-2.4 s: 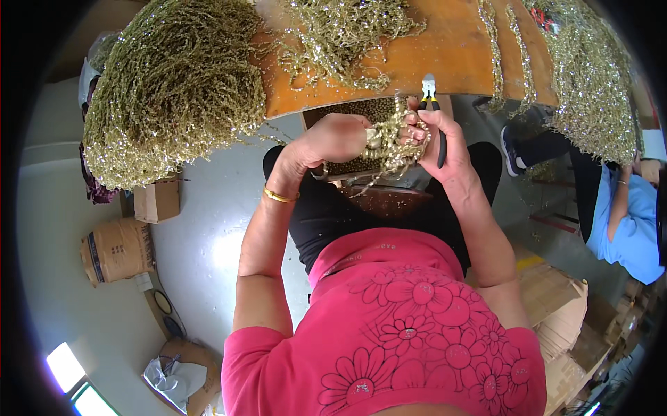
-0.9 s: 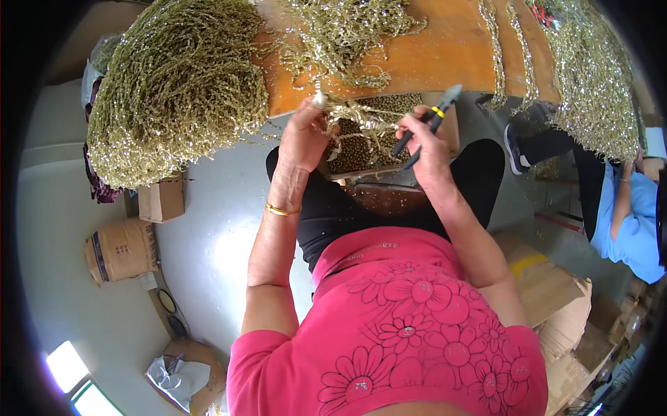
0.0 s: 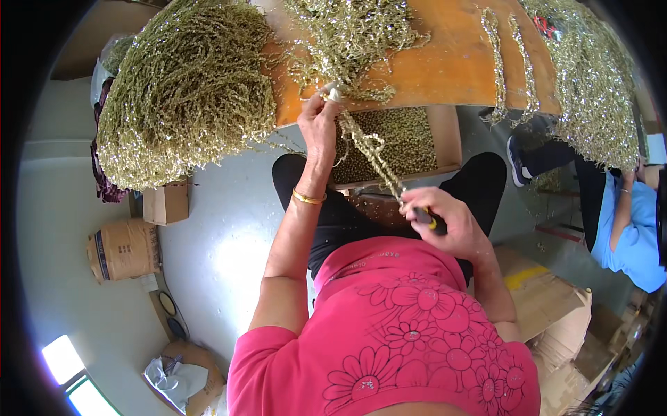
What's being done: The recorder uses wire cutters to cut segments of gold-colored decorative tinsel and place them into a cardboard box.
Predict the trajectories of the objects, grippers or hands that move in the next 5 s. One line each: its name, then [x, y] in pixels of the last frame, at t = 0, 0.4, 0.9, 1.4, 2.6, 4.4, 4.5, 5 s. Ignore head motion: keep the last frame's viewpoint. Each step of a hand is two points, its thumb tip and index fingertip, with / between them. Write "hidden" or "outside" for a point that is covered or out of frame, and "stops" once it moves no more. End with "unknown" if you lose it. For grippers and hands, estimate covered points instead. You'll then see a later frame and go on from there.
black and yellow wire cutters: [429, 220] [421, 131] [385, 140] [446, 141] [360, 191] [363, 145] stops
gold tinsel strand bunch: [360, 137] [354, 120] [355, 129] [360, 121] [301, 126] [290, 146] [290, 146] [300, 157]
left hand: [340, 96]/[336, 88] [339, 97]/[340, 82] [346, 105]/[352, 91] [313, 101]/[309, 84] [254, 90]/[278, 70] [240, 113]/[263, 87] [242, 115]/[265, 88] [242, 133]/[274, 111]
right hand: [420, 221]/[416, 212] [398, 139]/[402, 132] [362, 160]/[367, 147] [434, 136]/[435, 135] [360, 209]/[355, 191] [346, 158]/[346, 145] [344, 163]/[345, 147] [353, 155]/[351, 145]

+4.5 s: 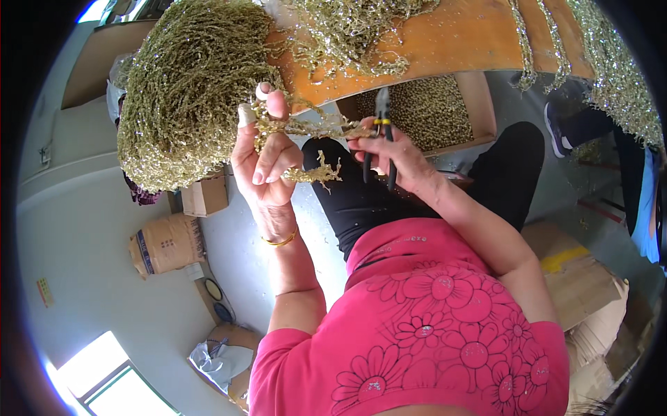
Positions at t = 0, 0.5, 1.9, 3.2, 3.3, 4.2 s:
black and yellow wire cutters: [382, 124] [386, 127] [389, 150] [407, 132] [413, 127] [370, 141]
gold tinsel strand bunch: [300, 135] [311, 145] [307, 155] [333, 154] [339, 151] [334, 145]
left hand: [242, 115]/[258, 85] [239, 135]/[266, 109] [255, 133]/[271, 111] [320, 138]/[333, 131] [333, 145]/[342, 134] [312, 109]/[350, 100]
right hand: [363, 144]/[363, 126] [373, 134]/[371, 124] [381, 165]/[377, 150] [402, 136]/[410, 131] [411, 131]/[419, 123] [346, 162]/[350, 145]

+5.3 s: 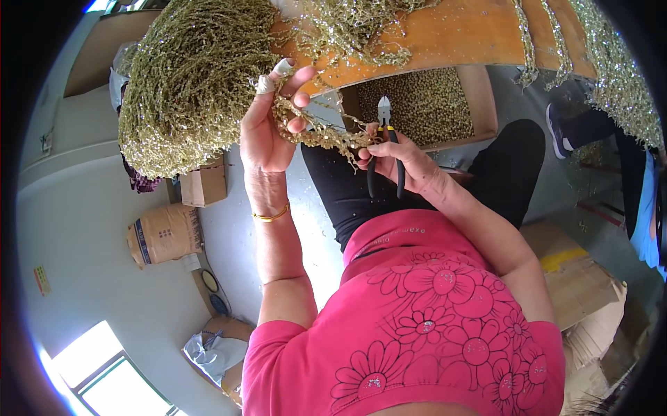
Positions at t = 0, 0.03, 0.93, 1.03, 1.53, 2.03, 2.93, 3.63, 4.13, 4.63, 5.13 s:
black and yellow wire cutters: [386, 131] [386, 131] [388, 161] [380, 164] [371, 165] [371, 165] [405, 108] [420, 110] [428, 108] [423, 110] [418, 111]
gold tinsel strand bunch: [318, 130] [318, 130] [303, 116] [302, 114] [305, 119] [310, 124] [375, 135] [395, 125] [398, 129] [395, 127] [396, 124]
left hand: [257, 80]/[286, 63] [255, 81]/[284, 63] [246, 80]/[263, 62] [245, 80]/[263, 62] [250, 82]/[268, 60] [255, 81]/[276, 60] [396, 137]/[394, 96] [385, 117]/[382, 115] [386, 117]/[390, 113] [386, 121]/[385, 110] [385, 124]/[383, 112]
right hand: [374, 148]/[367, 132] [375, 149]/[367, 132] [382, 171]/[375, 156] [373, 176]/[365, 166] [369, 175]/[355, 175] [366, 180]/[357, 180] [382, 125]/[382, 111] [399, 121]/[400, 104] [406, 116]/[406, 104] [405, 120]/[406, 105] [402, 121]/[403, 102]

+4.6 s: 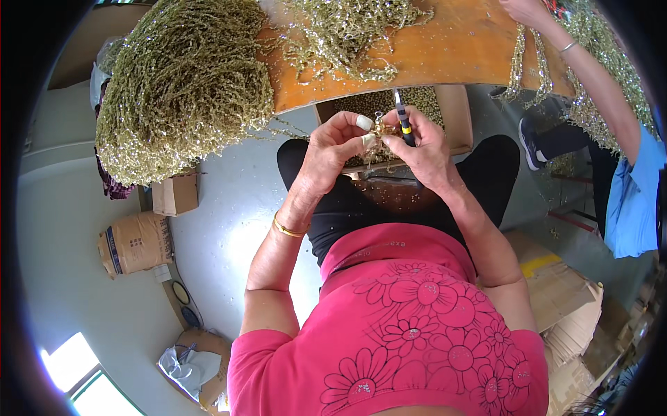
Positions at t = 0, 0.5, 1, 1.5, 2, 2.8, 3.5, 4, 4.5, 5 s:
black and yellow wire cutters: [405, 128] [401, 128] [407, 122] [406, 124] [407, 128] [407, 131] [418, 135] [421, 133] [436, 146] [426, 160]
gold tinsel strand bunch: [377, 144] [378, 141] [382, 152] [387, 142] [386, 147] [385, 151] [388, 155] stops
left hand: [369, 138]/[369, 126] [368, 141]/[366, 128] [373, 134]/[377, 135] [374, 140]/[374, 128] [374, 144]/[372, 132] [373, 141]/[380, 140] [366, 135]/[382, 134] [381, 156]/[385, 157] [364, 136]/[369, 149] [359, 130]/[387, 137]
right hand: [387, 137]/[389, 122] [384, 137]/[386, 119] [394, 137]/[387, 124] [392, 138]/[390, 125] [392, 141]/[390, 129] [390, 145]/[385, 131] [402, 141]/[397, 139] [406, 139]/[406, 126] [425, 158]/[410, 151] [422, 166]/[410, 164]

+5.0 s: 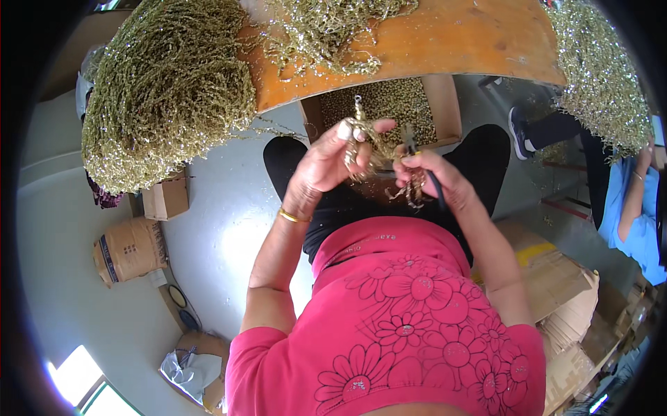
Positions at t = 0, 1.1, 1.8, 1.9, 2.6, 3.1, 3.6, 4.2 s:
black and yellow wire cutters: [414, 153] [426, 160] [423, 162] [421, 160] [427, 134] [405, 130] [412, 126] [419, 154]
gold tinsel strand bunch: [377, 148] [381, 141] [380, 145] [379, 145] [375, 130] [382, 135] [381, 143] [365, 119]
left hand: [342, 125]/[372, 131] [375, 146]/[388, 150] [376, 151]/[385, 156] [376, 151]/[384, 156] [370, 133]/[376, 130] [379, 147]/[380, 148] [377, 148]/[390, 130] [364, 139]/[360, 125]
right hand: [409, 159]/[397, 158] [434, 174]/[437, 153] [436, 175]/[437, 156] [436, 174]/[438, 157] [417, 160]/[414, 156] [391, 144]/[399, 132] [401, 144]/[401, 136] [419, 166]/[428, 146]

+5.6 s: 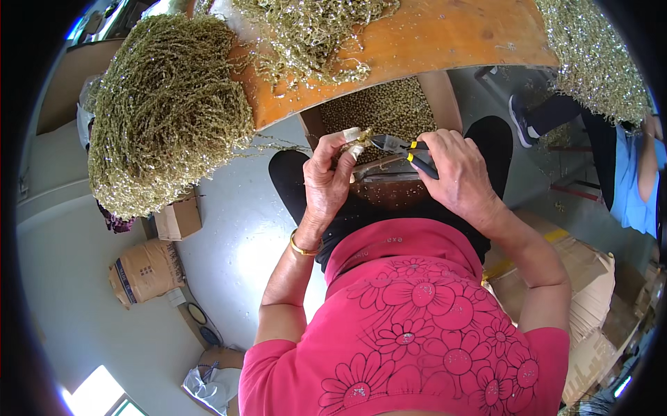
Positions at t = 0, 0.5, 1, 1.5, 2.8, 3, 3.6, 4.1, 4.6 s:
black and yellow wire cutters: [413, 151] [404, 149] [410, 140] [413, 131] [409, 121] [420, 105] [408, 113] [416, 112] [422, 104]
gold tinsel strand bunch: [361, 139] [362, 132] [369, 127] [377, 130] [381, 119] [373, 122] [381, 124] [388, 129] [380, 125]
left hand: [354, 151]/[354, 134] [353, 139]/[351, 128] [361, 130]/[362, 118] [365, 118]/[366, 137] [370, 117]/[371, 123] [363, 113]/[367, 123] [374, 126]/[371, 123] [379, 124]/[377, 126] [373, 111]/[381, 124]
right hand: [426, 164]/[426, 141] [410, 160]/[411, 142] [413, 150]/[420, 137] [414, 144]/[421, 133] [397, 118]/[407, 109] [394, 120]/[401, 112] [394, 120]/[403, 112] [401, 117]/[410, 105] [400, 107]/[413, 103]

